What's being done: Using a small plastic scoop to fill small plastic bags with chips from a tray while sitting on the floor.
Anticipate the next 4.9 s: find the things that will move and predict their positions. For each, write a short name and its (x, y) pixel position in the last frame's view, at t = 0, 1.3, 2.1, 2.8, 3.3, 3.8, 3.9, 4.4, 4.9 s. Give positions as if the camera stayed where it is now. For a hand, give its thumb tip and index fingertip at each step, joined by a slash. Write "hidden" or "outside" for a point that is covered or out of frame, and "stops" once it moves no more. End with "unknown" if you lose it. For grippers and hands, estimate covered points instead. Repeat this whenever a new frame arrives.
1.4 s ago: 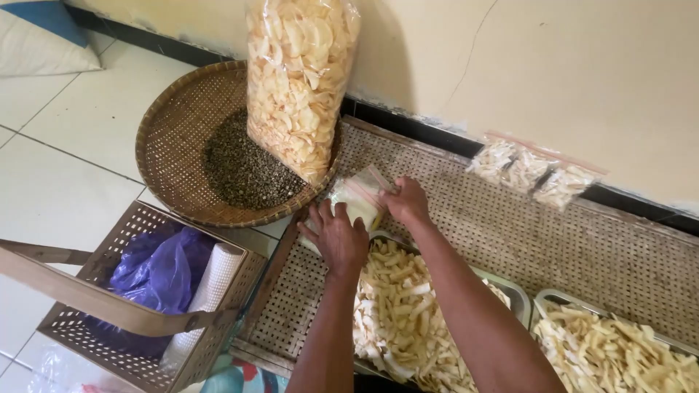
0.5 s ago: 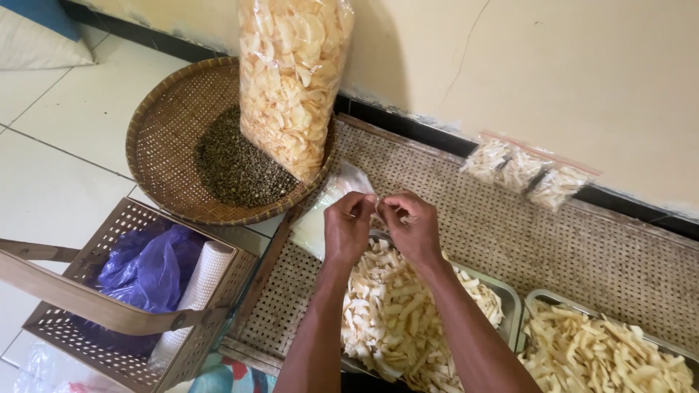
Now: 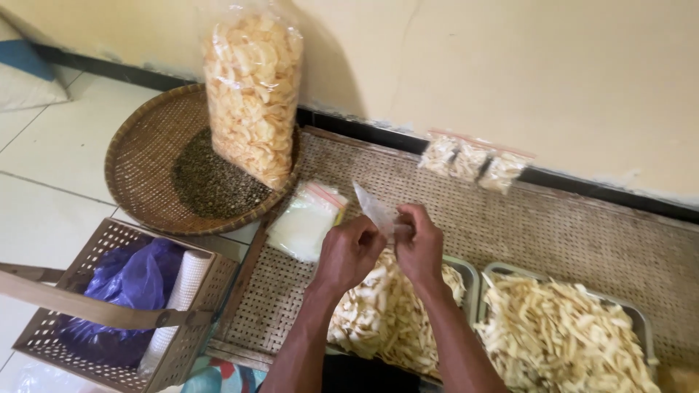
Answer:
small clear zip bag: (377, 214) outside outside (511, 312) (496, 296) (500, 298) (501, 298) (510, 310) (510, 311)
left hand: (382, 238)/(378, 240) outside/(487, 383) outside/(497, 369) (522, 341)/(518, 284) (516, 316)/(501, 280) (528, 321)/(507, 279) (530, 322)/(507, 280) (533, 333)/(516, 289) (528, 336)/(521, 288)
right hand: (402, 223)/(399, 212) (483, 384)/(478, 376) (492, 380)/(488, 381) (564, 345)/(565, 338) outside outside outside (557, 376)/outside (538, 375)/(539, 383)

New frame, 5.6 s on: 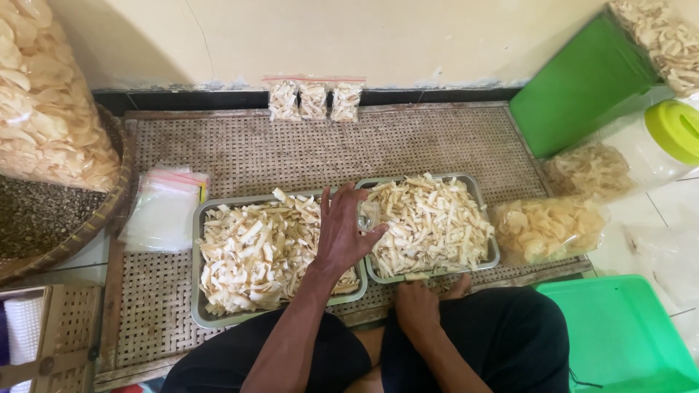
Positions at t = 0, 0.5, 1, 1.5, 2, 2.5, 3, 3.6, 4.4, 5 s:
left hand: (388, 225)/(367, 197) (386, 228)/(366, 199) (388, 239)/(375, 205) (385, 239)/(377, 202) (387, 234)/(368, 196) (386, 234)/(366, 198) (385, 238)/(368, 201) (386, 232)/(366, 196) (387, 219)/(367, 183) (388, 230)/(363, 194)
right hand: (405, 293)/(405, 300) (404, 289)/(405, 299) (381, 222)/(386, 219) (377, 224)/(375, 204) (415, 281)/(415, 278) (413, 280)/(418, 295) (394, 220)/(397, 217) (385, 270)/(396, 290) (436, 220)/(425, 190) (435, 214)/(429, 208)

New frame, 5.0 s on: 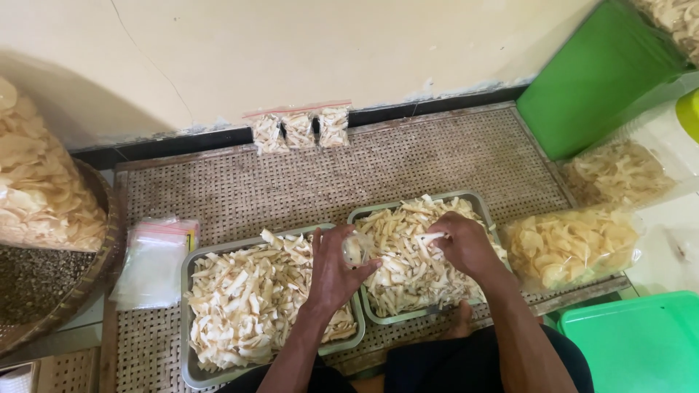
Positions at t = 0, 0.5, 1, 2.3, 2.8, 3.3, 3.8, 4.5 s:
small clear zip bag: (356, 250) (366, 253) (368, 254) (370, 256) (371, 258) (364, 256) (352, 245) (350, 249)
left hand: (381, 267)/(352, 229) (389, 270)/(364, 235) (391, 271)/(365, 233) (392, 268)/(368, 231) (402, 281)/(367, 227) (395, 274)/(357, 226) (379, 256)/(342, 226) (374, 258)/(342, 230)
right hand: (435, 242)/(427, 235) (432, 224)/(438, 211) (386, 242)/(393, 230) (375, 256)/(368, 246) (380, 254)/(378, 251) (372, 253)/(369, 250) (425, 262)/(430, 250) (431, 259)/(431, 249)

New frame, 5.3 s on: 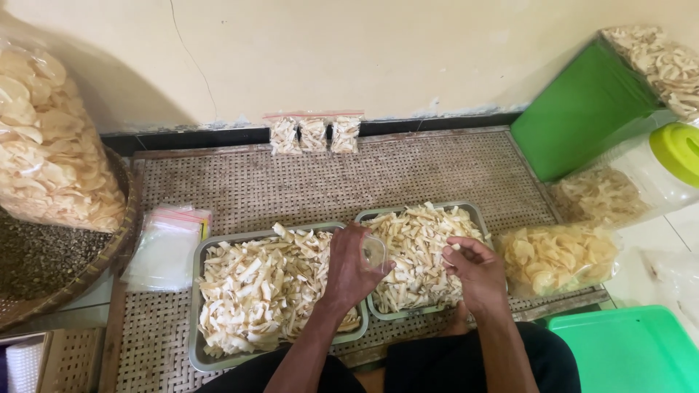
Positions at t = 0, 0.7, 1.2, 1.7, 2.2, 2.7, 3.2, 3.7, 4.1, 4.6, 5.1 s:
right hand: (445, 250)/(450, 240) (383, 248)/(382, 244) (414, 259)/(416, 239) (406, 254)/(403, 249) (448, 245)/(451, 240) (393, 261)/(387, 258) (389, 266)/(387, 272) (432, 270)/(433, 254) (419, 270)/(419, 247) (436, 254)/(437, 246) (442, 246)/(446, 242)

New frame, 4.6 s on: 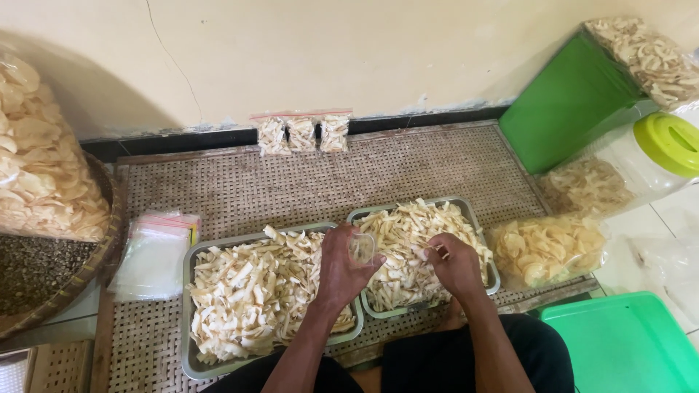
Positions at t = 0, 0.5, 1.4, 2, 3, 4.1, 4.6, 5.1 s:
small clear zip bag: (363, 248) (367, 251) (371, 254) (357, 245) (353, 243) (370, 253) (365, 248) (374, 257)
left hand: (384, 258)/(357, 233) (387, 263)/(361, 236) (390, 262)/(367, 237) (384, 251)/(356, 231) (378, 249)/(352, 231) (388, 259)/(370, 239) (395, 261)/(366, 234) (391, 267)/(372, 241)
right hand: (429, 251)/(429, 243) (435, 242)/(438, 239) (385, 249)/(383, 249) (415, 237)/(419, 230) (424, 242)/(415, 236) (384, 257)/(384, 245) (397, 246)/(398, 238) (408, 251)/(406, 246)

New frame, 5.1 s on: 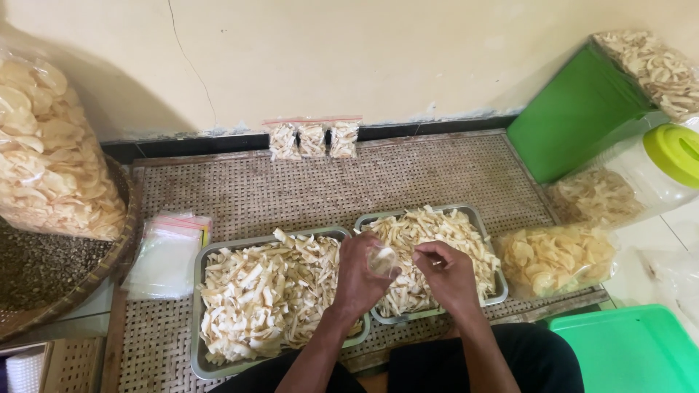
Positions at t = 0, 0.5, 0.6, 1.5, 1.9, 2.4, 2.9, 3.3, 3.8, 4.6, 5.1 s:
small clear zip bag: (381, 261) (390, 247) (392, 244) (393, 251) (392, 249) (393, 247) (398, 248) (385, 264) (367, 252) (369, 254) (374, 259)
left hand: (398, 272)/(379, 245) (410, 288)/(367, 218) (388, 259)/(359, 218) (391, 261)/(379, 230) (395, 274)/(376, 228) (398, 277)/(378, 227) (415, 282)/(374, 220) (420, 280)/(388, 247) (398, 263)/(361, 235) (400, 270)/(366, 230) (400, 274)/(372, 237)
right hand: (415, 256)/(413, 251) (411, 251)/(407, 248) (416, 243)/(412, 241) (405, 247)/(414, 248) (414, 235)/(414, 238) (411, 237)/(409, 244) (407, 240)/(408, 249) (388, 249)/(392, 256) (397, 277)/(405, 251) (419, 265)/(422, 256) (430, 249)/(435, 242)

